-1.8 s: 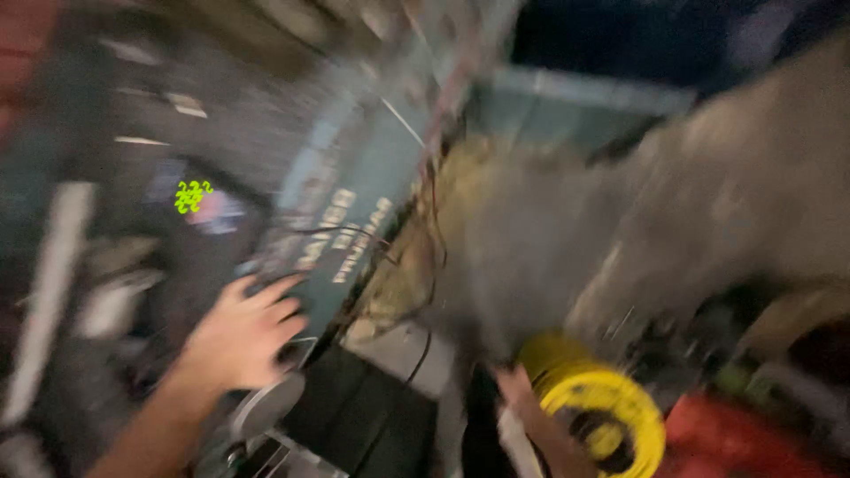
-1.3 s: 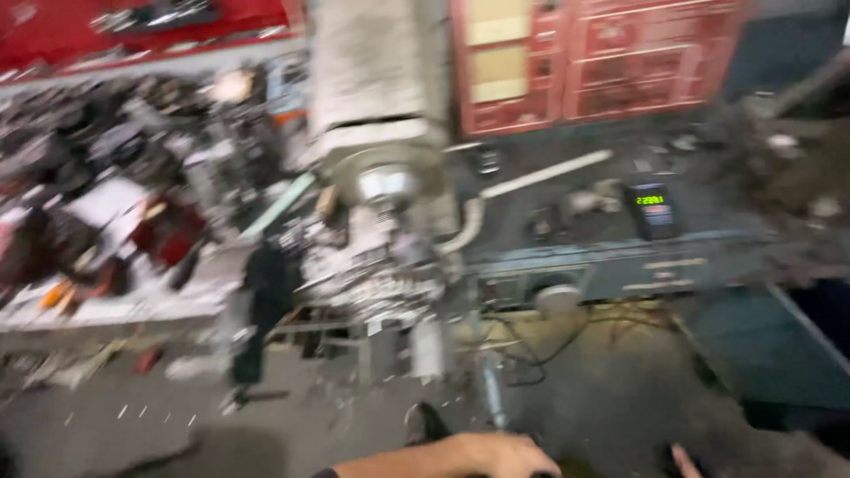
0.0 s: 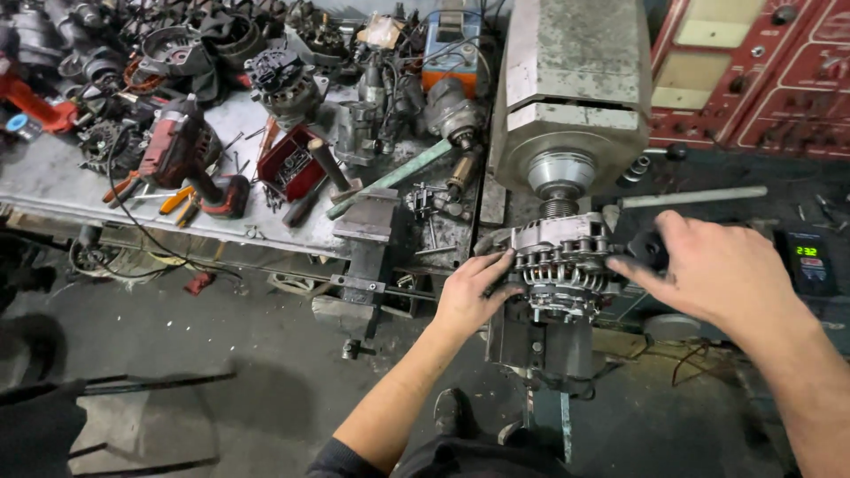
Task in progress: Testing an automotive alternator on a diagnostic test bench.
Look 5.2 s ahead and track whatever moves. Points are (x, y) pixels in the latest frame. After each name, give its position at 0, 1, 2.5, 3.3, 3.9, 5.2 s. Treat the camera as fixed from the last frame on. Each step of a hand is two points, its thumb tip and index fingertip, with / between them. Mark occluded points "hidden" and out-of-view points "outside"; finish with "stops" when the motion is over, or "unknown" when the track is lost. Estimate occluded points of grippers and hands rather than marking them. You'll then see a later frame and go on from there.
silver alternator: (558, 263) (556, 283) (581, 265) (577, 258) (586, 284) (560, 260)
black star-shaped clamp knob: (648, 248) (652, 279) (682, 238) (682, 236) (700, 277) hidden
left hand: (519, 290)/(510, 251) (485, 254)/(499, 229) (545, 234)/(529, 243) (536, 244)/(522, 242) (507, 269)/(516, 239) (507, 292)/(508, 252)
right hand: (621, 277)/(657, 227) (611, 275)/(596, 250) (656, 248)/(705, 242) (651, 248)/(681, 233) (636, 281)/(622, 274) (654, 252)/(636, 214)

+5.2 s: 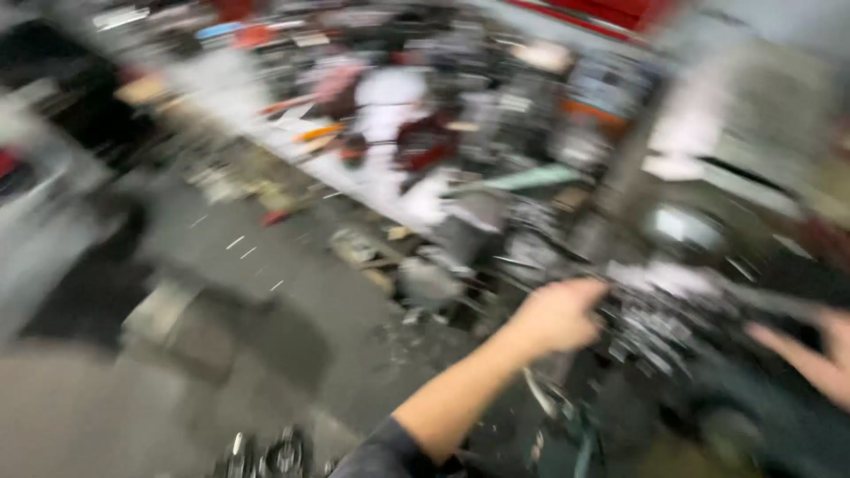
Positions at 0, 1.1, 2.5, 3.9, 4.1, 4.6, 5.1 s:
silver alternator: (653, 316) (698, 308) (649, 327) (708, 322) stops
black star-shaped clamp knob: hidden (828, 327) (747, 397) (819, 337) (821, 339) (831, 340) (815, 345)
left hand: (593, 323)/(608, 286) (670, 262)/(645, 267) (598, 274)/(618, 256) (683, 281)/(664, 282) stops
right hand: (773, 348)/(765, 301) (776, 326)/outside (726, 359)/(720, 318) (782, 348)/outside (817, 372)/(826, 322) (808, 374)/(820, 317) (796, 369)/(835, 340)

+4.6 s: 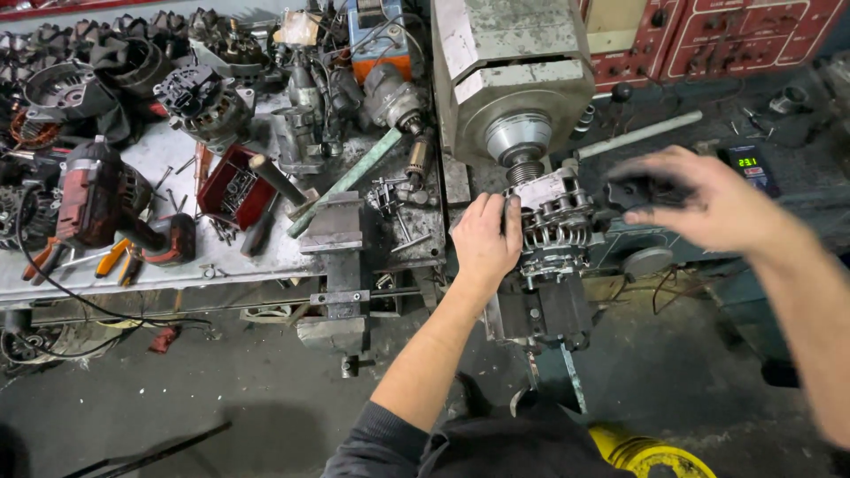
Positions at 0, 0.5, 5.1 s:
silver alternator: (551, 223) (548, 226) (555, 257)
black star-shaped clamp knob: (631, 191) (627, 197) (670, 255)
left hand: (516, 202)/(504, 211) (512, 203)/(501, 211) (445, 296)/(443, 284)
right hand: (631, 226)/(618, 175) (626, 223)/(638, 184) (675, 280)/(654, 245)

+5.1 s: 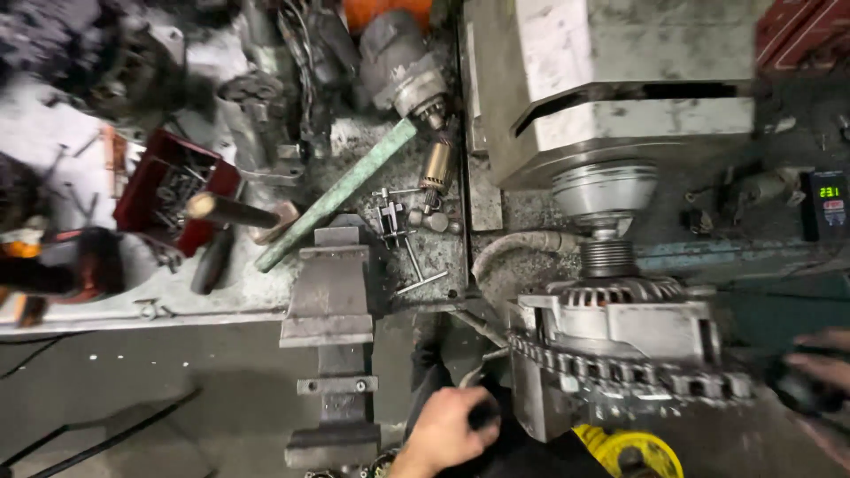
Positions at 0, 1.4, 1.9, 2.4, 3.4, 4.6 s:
silver alternator: (624, 339) (661, 355) (674, 367) (689, 375) (715, 389) (743, 410)
black star-shaped clamp knob: (804, 388) outside outside outside outside outside
left hand: (494, 422)/(487, 396) (669, 393)/(660, 358) (678, 407)/(658, 411) (685, 405)/(662, 418) (689, 409)/(667, 420) (699, 417)/(673, 422)
right hand: (806, 423)/(788, 375) outside outside outside outside outside

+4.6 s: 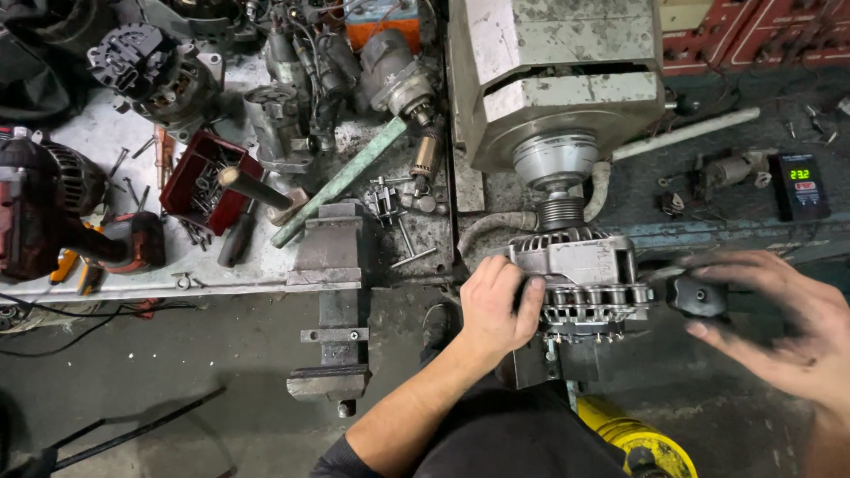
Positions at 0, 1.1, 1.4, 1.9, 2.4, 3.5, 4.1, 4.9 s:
silver alternator: (578, 279) (560, 283) (560, 283) (560, 283) (560, 283) (560, 283) (560, 283) (521, 272)
black star-shaped clamp knob: (699, 295) (705, 312) (715, 294) (715, 294) (715, 294) (687, 284) (664, 280) (641, 275)
metal crank handle with black grip: hidden (469, 297) (464, 312) (457, 313) hidden hidden hidden hidden
left hand: (540, 280)/(521, 285) (487, 305)/(477, 285) (483, 315)/(467, 294) (468, 316)/(465, 305) (461, 302)/(459, 297) (469, 328)/(456, 312) (474, 329)/(460, 313) (482, 319)/(469, 312)
right hand: (687, 329)/(705, 270) (698, 334)/(662, 265) (685, 340)/(707, 256) (639, 343)/(636, 315) (583, 331)/(584, 291) (666, 322)/(666, 274) (640, 338)/(652, 287) (541, 328)/(561, 319)

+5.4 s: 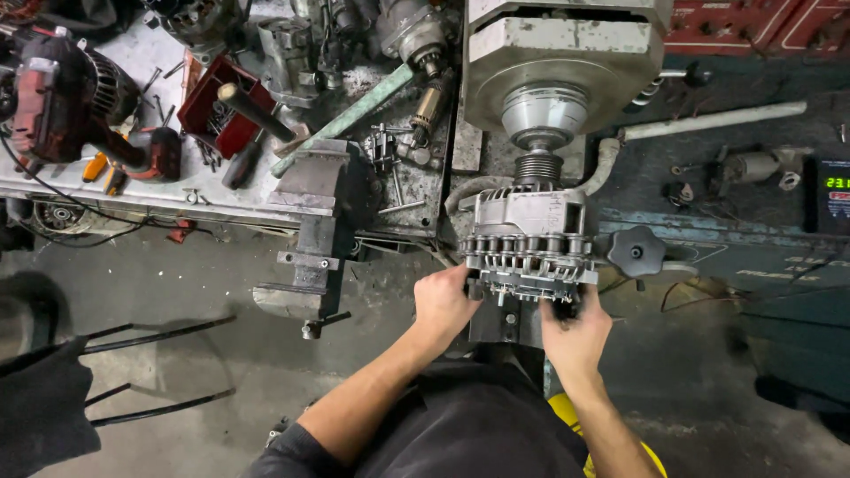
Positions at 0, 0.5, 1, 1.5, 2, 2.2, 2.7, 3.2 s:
silver alternator: (531, 242) (531, 243) (535, 244) (534, 245) (554, 227) (557, 231) (553, 231) (561, 232)
black star-shaped clamp knob: (636, 251) (636, 251) (636, 251) (636, 251) (636, 251) (676, 239) (668, 232) (671, 233)
left hand: (481, 293)/(470, 279) (476, 290)/(476, 277) (455, 271)/(454, 259) (460, 212)/(466, 184) (518, 217)/(506, 207) (518, 216)/(507, 218) (518, 215)/(502, 221) (520, 211)/(499, 220)
right hand: (545, 300)/(569, 279) (556, 299)/(572, 275) (610, 285)/(619, 262) (603, 243)/(599, 213) (691, 250)/(653, 210) (673, 282)/(689, 231) (658, 276)/(731, 243) (663, 281)/(709, 216)

